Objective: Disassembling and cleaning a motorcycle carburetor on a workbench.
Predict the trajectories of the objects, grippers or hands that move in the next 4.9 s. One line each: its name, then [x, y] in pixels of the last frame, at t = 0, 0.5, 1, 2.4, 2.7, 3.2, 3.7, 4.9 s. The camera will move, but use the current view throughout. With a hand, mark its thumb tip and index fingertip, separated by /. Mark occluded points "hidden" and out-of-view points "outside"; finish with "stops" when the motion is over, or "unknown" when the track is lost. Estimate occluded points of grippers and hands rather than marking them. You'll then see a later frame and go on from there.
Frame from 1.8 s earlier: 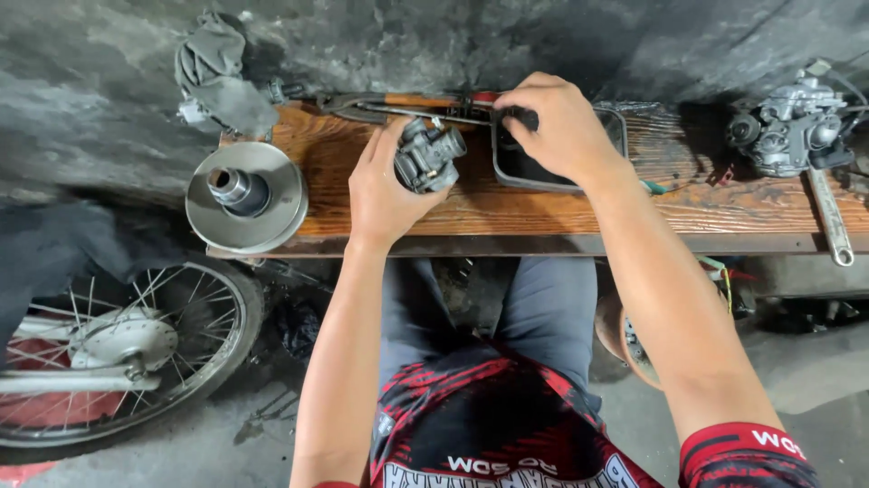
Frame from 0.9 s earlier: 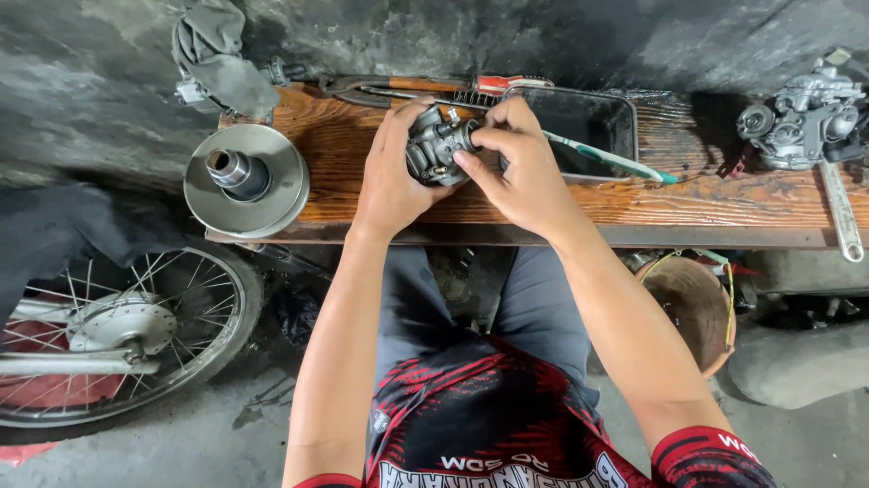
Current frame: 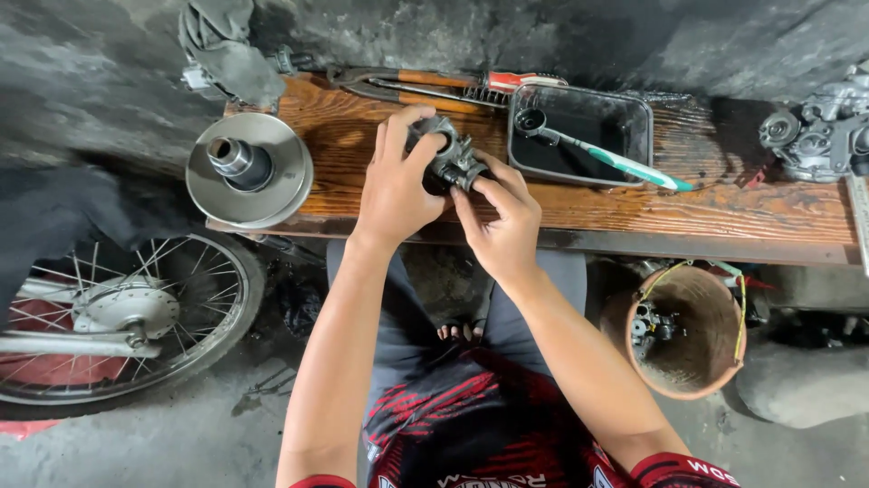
grey metal carburetor body: [445, 153] [437, 151] [445, 157] [430, 160] [431, 158] [426, 162] [429, 156] [434, 151]
left hand: [452, 184]/[441, 149] [447, 191]/[434, 160] [481, 198]/[434, 168] [428, 171]/[401, 128] [445, 194]/[407, 172] [447, 192]/[424, 176] [452, 191]/[426, 166] [455, 167]/[431, 157]
right hand: [455, 186]/[461, 186] [461, 190]/[457, 181] [461, 196]/[458, 190] [460, 188]/[456, 190] [473, 178]/[461, 186] [460, 181]/[449, 184] stops

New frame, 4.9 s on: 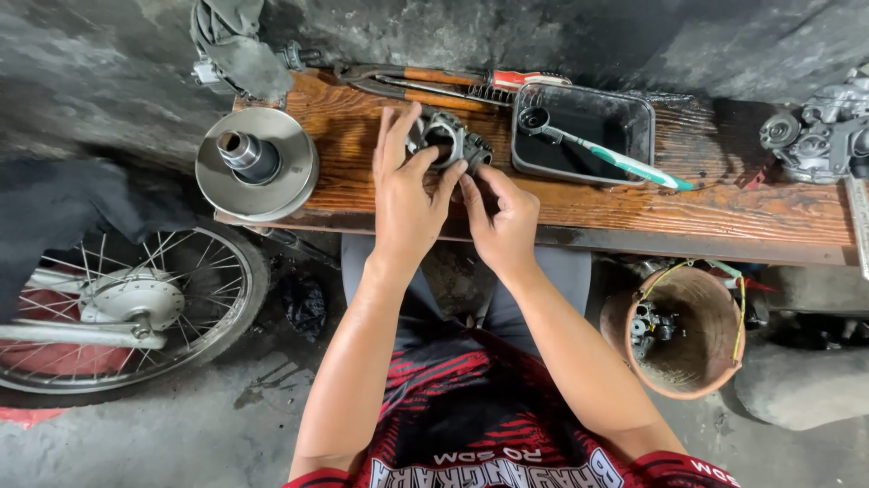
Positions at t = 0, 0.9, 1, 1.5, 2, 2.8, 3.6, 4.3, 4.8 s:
grey metal carburetor body: [445, 141] [445, 142] [445, 142] [448, 141] [451, 139] [453, 145] [455, 142] [457, 130] [464, 138]
cylindrical metal throttle slide: hidden hidden hidden hidden [484, 160] [490, 167] [546, 113] [538, 151] [538, 151]
left hand: [465, 157]/[442, 148] [467, 159]/[449, 155] [467, 159]/[449, 154] [488, 177]/[454, 157] [462, 181]/[450, 160] [477, 179]/[447, 162] [463, 165]/[440, 143] [466, 155]/[439, 98] [472, 162]/[447, 104]
right hand: [467, 175]/[462, 173] [472, 179]/[471, 174] [472, 179]/[471, 175] [480, 183]/[476, 176] [484, 173]/[480, 171] [489, 174]/[490, 179] [562, 117]/[556, 117] [565, 117]/[559, 110] [508, 178]/[502, 170]

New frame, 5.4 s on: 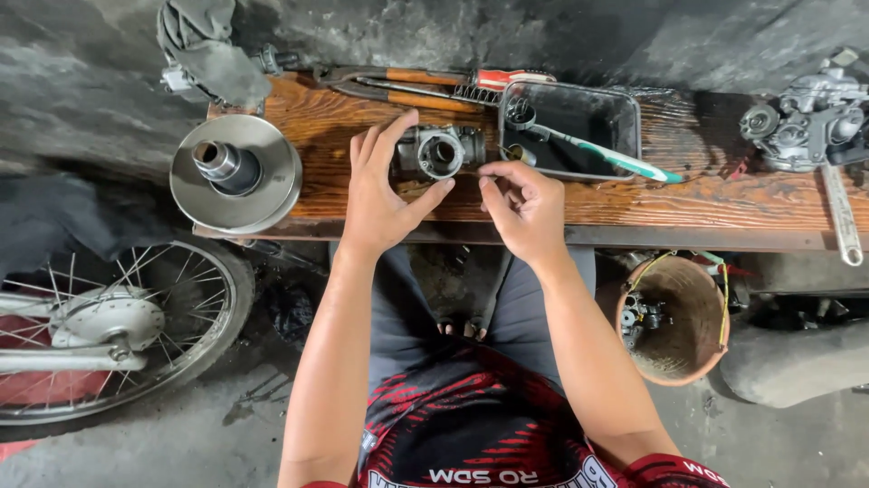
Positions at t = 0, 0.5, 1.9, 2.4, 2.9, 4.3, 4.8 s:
cylindrical metal throttle slide: [520, 155] [520, 155] [521, 159] [544, 137] [568, 111] [561, 119] [561, 119]
left hand: [454, 178]/[420, 113] [456, 186]/[421, 116] [446, 179]/[416, 114] [449, 180]/[416, 114] [442, 187]/[415, 121] [437, 177]/[409, 111] [441, 177]/[406, 111]
right hand: [485, 180]/[478, 172] [486, 180]/[478, 171] [512, 168]/[517, 148] [515, 160]/[513, 160] [587, 99]/[586, 91] [475, 198]/[469, 190] [474, 192]/[468, 184]

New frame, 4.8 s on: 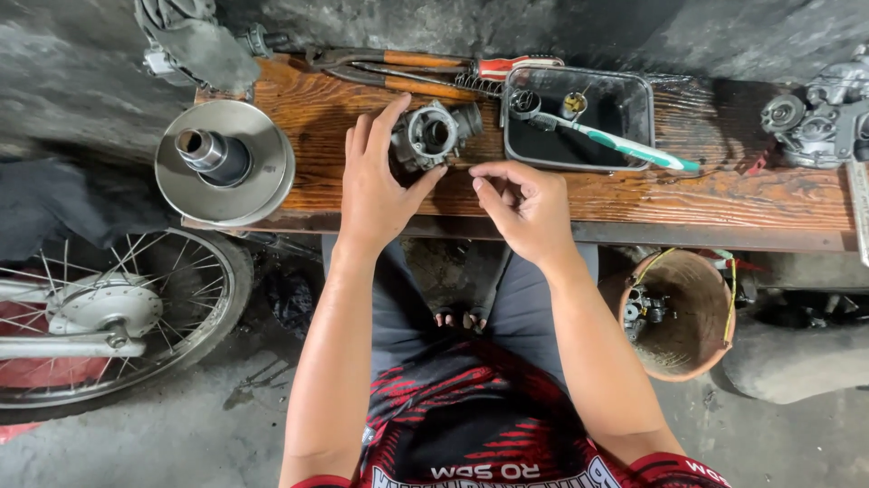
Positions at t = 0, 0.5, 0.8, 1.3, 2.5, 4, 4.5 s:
left hand: [443, 166]/[407, 96] [431, 174]/[413, 109] [431, 177]/[414, 110] [430, 180]/[416, 115] [435, 177]/[419, 112] [438, 172]/[416, 106] [446, 170]/[416, 103]
right hand: [478, 183]/[472, 175] [455, 170]/[455, 185] [450, 169]/[452, 179] [455, 167]/[455, 178] [453, 168]/[461, 169] [456, 162]/[461, 169] [463, 160]/[467, 160]

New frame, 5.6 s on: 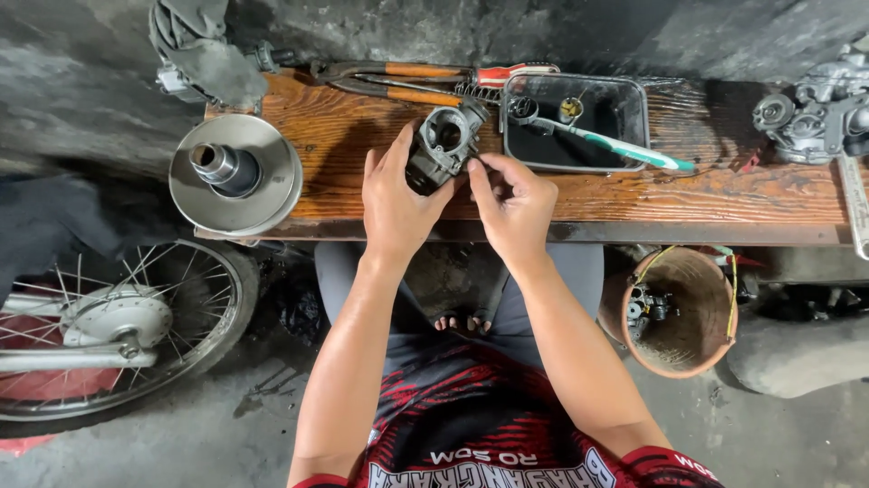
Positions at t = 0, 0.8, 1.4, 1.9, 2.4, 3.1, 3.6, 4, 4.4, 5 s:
grey metal carburetor body: [445, 142] [503, 133] [490, 135] [475, 139] [471, 137] [467, 132] [464, 132] [375, 123] [341, 136] [356, 130]
left hand: [456, 179]/[415, 123] [521, 171]/[472, 114] [508, 173]/[457, 119] [496, 175]/[441, 124] [494, 173]/[437, 122] [497, 168]/[431, 126] [499, 165]/[431, 124] [422, 145]/[362, 129] [377, 159]/[327, 149] [395, 155]/[338, 141]
right hand: [474, 163]/[473, 161] [535, 161]/[533, 159] [517, 161]/[525, 154] [505, 163]/[510, 157] [504, 160]/[509, 162] [541, 135]/[539, 142] [541, 132]/[532, 135] [502, 118]/[495, 110] [446, 91]/[439, 93] [422, 77]/[425, 74]

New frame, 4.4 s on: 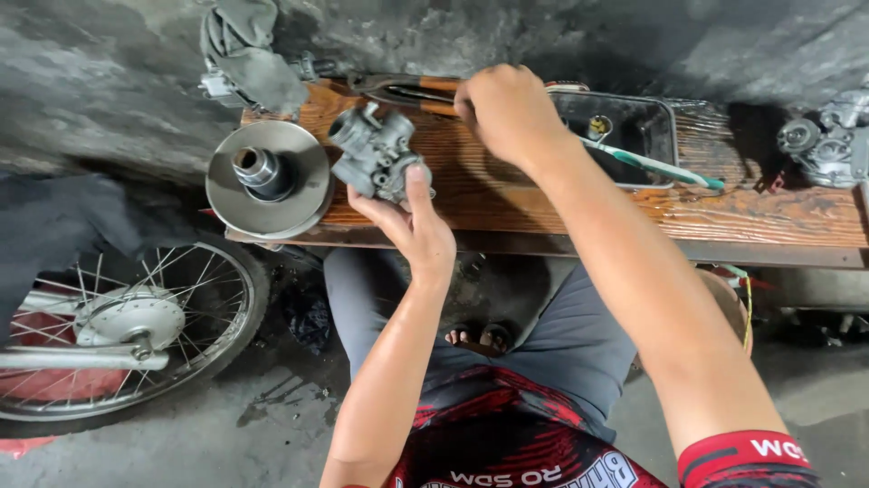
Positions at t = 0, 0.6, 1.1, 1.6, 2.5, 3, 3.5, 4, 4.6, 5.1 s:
grey metal carburetor body: [377, 153] [392, 149] [397, 144] [416, 144] [435, 142] [456, 146] [537, 160] [511, 156] [462, 155] [460, 155]
slim metal wrench: [424, 95] [424, 95] [452, 107] [509, 107] [526, 86] [702, 81] [712, 160] [719, 137] [531, 210] [528, 210]
left hand: [412, 177]/[362, 165] [430, 174]/[373, 158] [438, 170]/[379, 153] [454, 170]/[394, 152] [472, 170]/[407, 146] [487, 180]/[425, 147] [544, 199]/[515, 163] [533, 193]/[486, 155] [484, 186]/[433, 143] [479, 187]/[430, 143]
right hand: [477, 113]/[470, 115] [452, 99]/[455, 96] [446, 114]/[450, 101] [479, 76]/[483, 63] [509, 6]/[501, 10] [692, 112]/[685, 115] [696, 174]/[699, 186] [713, 155]/[718, 152] [542, 217]/[525, 209] [534, 213]/[520, 205]

